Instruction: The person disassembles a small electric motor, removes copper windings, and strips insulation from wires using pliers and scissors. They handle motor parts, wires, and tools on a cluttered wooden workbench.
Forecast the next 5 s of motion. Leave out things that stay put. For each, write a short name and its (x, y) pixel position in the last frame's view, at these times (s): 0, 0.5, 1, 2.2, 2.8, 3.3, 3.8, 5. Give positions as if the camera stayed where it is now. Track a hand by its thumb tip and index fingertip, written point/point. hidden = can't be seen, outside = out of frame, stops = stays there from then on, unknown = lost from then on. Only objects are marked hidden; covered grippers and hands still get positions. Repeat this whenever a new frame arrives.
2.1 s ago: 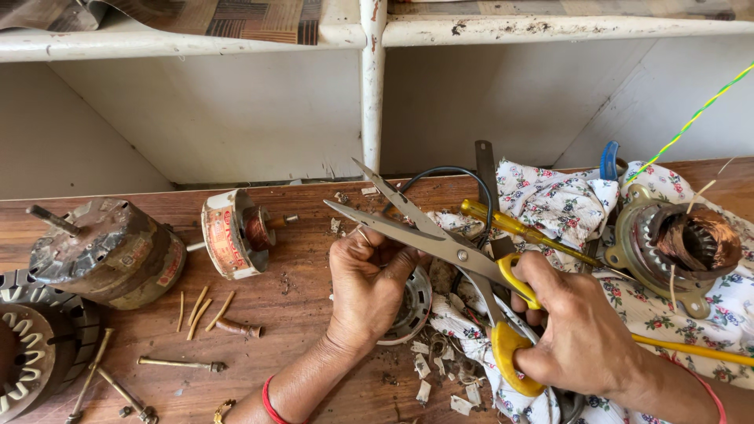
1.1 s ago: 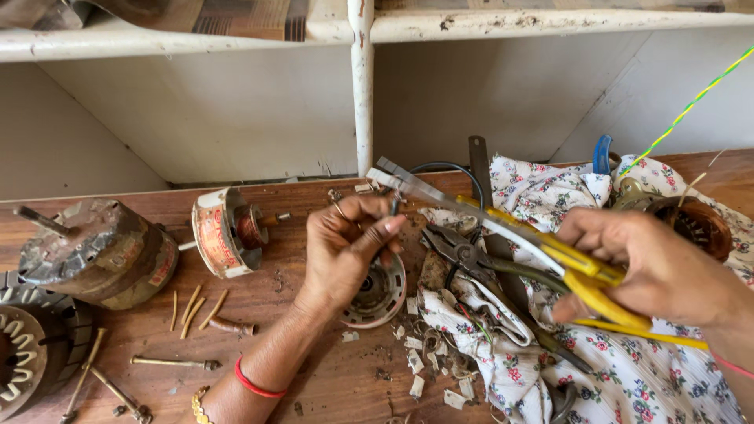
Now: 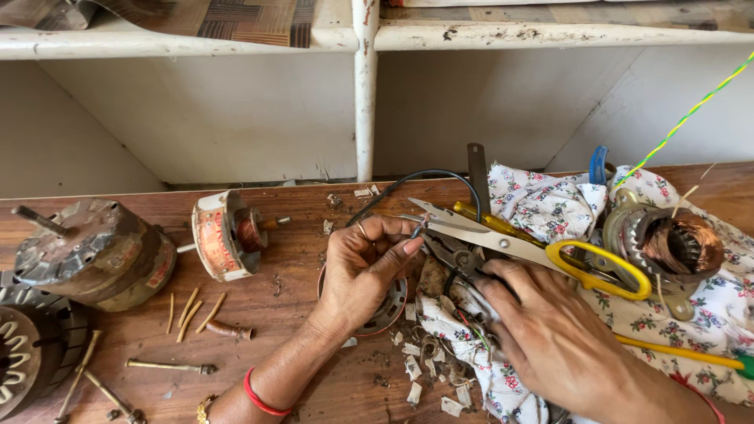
pliers with olive-green handles: (476, 271) (484, 295) (566, 278) (478, 248) (479, 258) (484, 262) (481, 258) (469, 256)
black cable: (426, 173) (430, 177) (429, 179) (419, 176) (421, 174) (422, 175) (419, 177) (411, 179)
left hand: (414, 244)/(416, 238) (413, 242)/(417, 238) (412, 238)/(415, 237) (395, 231)/(393, 220) (397, 237)/(389, 232) (404, 237)/(400, 237) (398, 227)/(392, 247) (391, 227)/(398, 243)
right hand: (502, 327)/(483, 279) (500, 323)/(497, 276) (539, 271)/(532, 237) (523, 293)/(518, 276) (516, 307)/(528, 262) (520, 295)/(525, 273) (523, 299)/(531, 267) (517, 286)/(514, 254)

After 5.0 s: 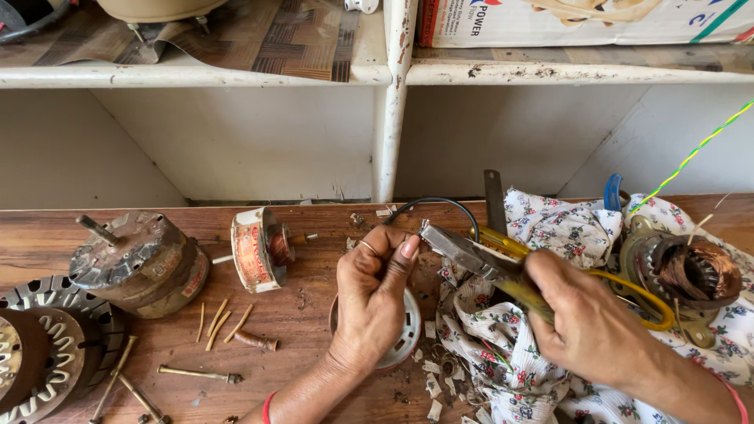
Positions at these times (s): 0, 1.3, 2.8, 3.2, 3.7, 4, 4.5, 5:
pliers with olive-green handles: (492, 270) (507, 266) (518, 294) (519, 279) (512, 294) (535, 306) stops
left hand: (414, 243)/(421, 259) (414, 244)/(428, 266) (432, 280)/(430, 275) (420, 264)/(417, 265) (437, 269)/(438, 271) (450, 285)/(452, 284) (453, 286)/(450, 294) (456, 316)/(452, 328)
right hand: (533, 304)/(530, 272) (544, 299)/(538, 260) (571, 346)/(576, 347) (556, 323)/(547, 310) (562, 344)/(534, 294) (510, 280)/(492, 247) (477, 287)/(476, 279) (502, 314)/(475, 310)

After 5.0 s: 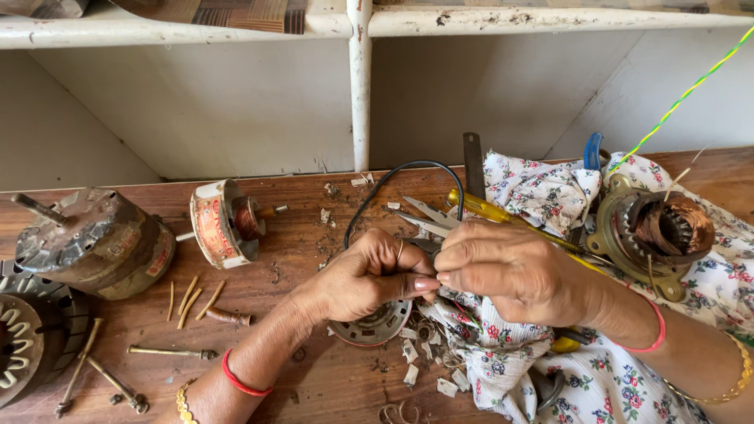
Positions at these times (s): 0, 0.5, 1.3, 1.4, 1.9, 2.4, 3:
left hand: (433, 284)/(430, 297) (425, 264)/(426, 259) (407, 300)/(409, 286) (415, 289)/(413, 281) (427, 246)/(426, 269) (438, 264)/(445, 276) (427, 245)/(438, 256)
right hand: (480, 280)/(451, 277) (475, 233)/(458, 256) (475, 279)/(456, 264) (470, 281)/(450, 263) (452, 244)/(453, 234) (465, 249)/(455, 245) (445, 244)/(433, 219)

